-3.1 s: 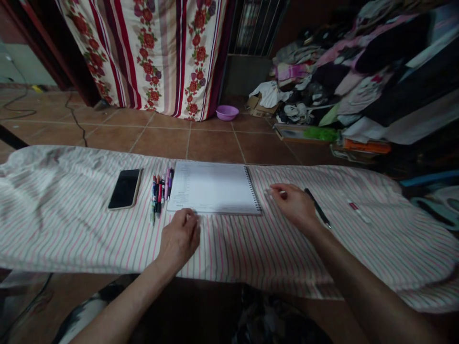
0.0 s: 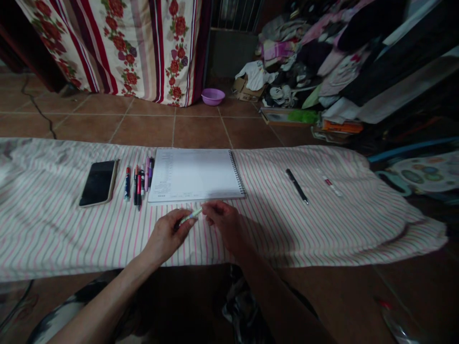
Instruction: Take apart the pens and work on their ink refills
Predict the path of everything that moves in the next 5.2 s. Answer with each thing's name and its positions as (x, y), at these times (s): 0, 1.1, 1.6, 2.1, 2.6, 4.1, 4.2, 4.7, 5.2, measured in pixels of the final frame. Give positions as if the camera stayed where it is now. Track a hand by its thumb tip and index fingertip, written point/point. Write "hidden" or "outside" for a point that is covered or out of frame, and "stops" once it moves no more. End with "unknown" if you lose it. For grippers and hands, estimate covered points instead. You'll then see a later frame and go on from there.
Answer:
pale green and blue pen: (191, 217) (175, 206) (180, 211) (181, 212) (182, 220) stops
left hand: (193, 220)/(194, 218) (179, 209)/(177, 204) (186, 213)/(183, 207) (186, 214)/(188, 211) (191, 222)/(193, 213) (186, 222)/(191, 220) (185, 221)/(190, 219) stops
right hand: (204, 207)/(203, 209) (202, 206)/(198, 213) (209, 204)/(208, 206) (209, 204)/(208, 207) (205, 209)/(204, 211) (202, 212)/(205, 223) (201, 212)/(204, 221) stops

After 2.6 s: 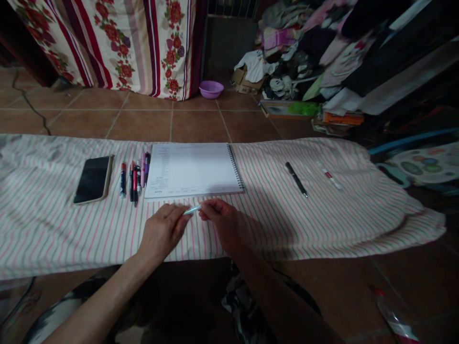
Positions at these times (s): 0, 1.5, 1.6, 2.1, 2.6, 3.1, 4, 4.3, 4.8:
right hand: (202, 204)/(201, 207) (199, 208)/(202, 218) (198, 207)/(202, 217) stops

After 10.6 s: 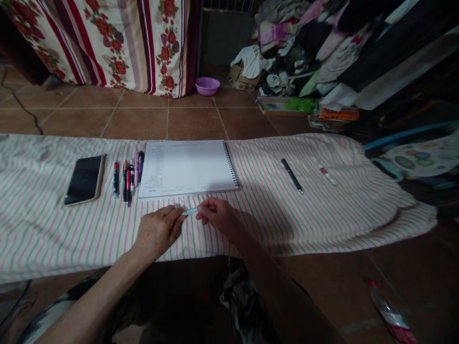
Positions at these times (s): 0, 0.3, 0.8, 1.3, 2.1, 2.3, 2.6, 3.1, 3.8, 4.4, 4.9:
small translucent pen tip: hidden hidden hidden hidden (202, 208) (206, 208) (212, 204) (219, 201) hidden hidden hidden
right hand: (198, 208)/(199, 212) (198, 204)/(199, 212) (199, 207)/(200, 210) (200, 207)/(201, 210) (205, 203)/(206, 207) (208, 203)/(208, 207) (212, 205)/(211, 205) (220, 204)/(218, 202) (212, 207)/(209, 203) (197, 215)/(195, 213) (199, 214)/(194, 213)

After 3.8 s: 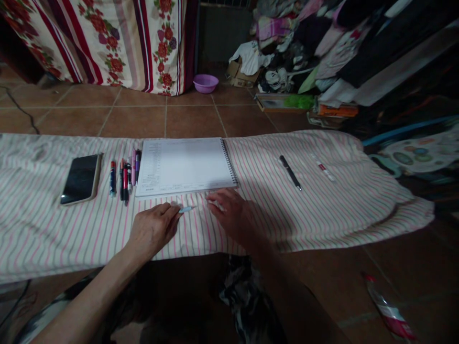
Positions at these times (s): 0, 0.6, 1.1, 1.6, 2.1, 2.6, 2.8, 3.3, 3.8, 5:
pale green and blue pen: (171, 213) (171, 215) (169, 215) (170, 215) (169, 215) (156, 217) (155, 218) (152, 220) (144, 220) (154, 225)
left hand: (181, 216)/(180, 208) (179, 218)/(179, 213) (177, 218)/(176, 213) (177, 219)/(179, 209) (175, 218)/(178, 209) (182, 217)/(182, 208) (181, 219)/(184, 209) (181, 217)/(179, 215) (176, 215)/(173, 213) (183, 221)/(183, 218)
right hand: (210, 205)/(207, 201) (196, 213)/(193, 211) (197, 212)/(192, 211) (198, 210)/(194, 210) (198, 210)/(194, 210) (196, 212)/(193, 213) (196, 213)/(191, 213) (194, 214)/(191, 213) (197, 210)/(195, 210) (187, 221)/(187, 218)

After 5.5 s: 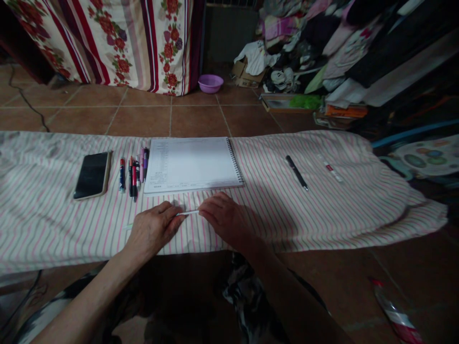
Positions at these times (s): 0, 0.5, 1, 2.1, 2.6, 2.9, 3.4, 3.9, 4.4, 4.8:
pale green and blue pen: (154, 220) (139, 219) (126, 219) (126, 213) (123, 219) (123, 222) (123, 224) (125, 224) (117, 223) (111, 223)
thin white ink refill: (189, 213) (191, 212) (189, 213) (190, 214) (181, 212) (167, 214) (160, 216) (156, 217) (158, 212) (158, 212)
left hand: (183, 217)/(182, 212) (167, 216)/(167, 209) (158, 215)/(159, 209) (150, 213)/(158, 207) (144, 214)/(151, 208) (146, 216)/(153, 211) (146, 218)/(154, 214) (146, 219)/(153, 215) (141, 219)/(149, 213) (136, 218)/(144, 212)
right hand: (201, 213)/(201, 214) (210, 213)/(210, 214) (202, 217)/(203, 216) (203, 208)/(202, 208) (182, 212)/(180, 212) (165, 217)/(161, 214) (156, 222)/(158, 217) (156, 219)/(159, 219) (162, 213)/(163, 215) (161, 213)/(161, 215)

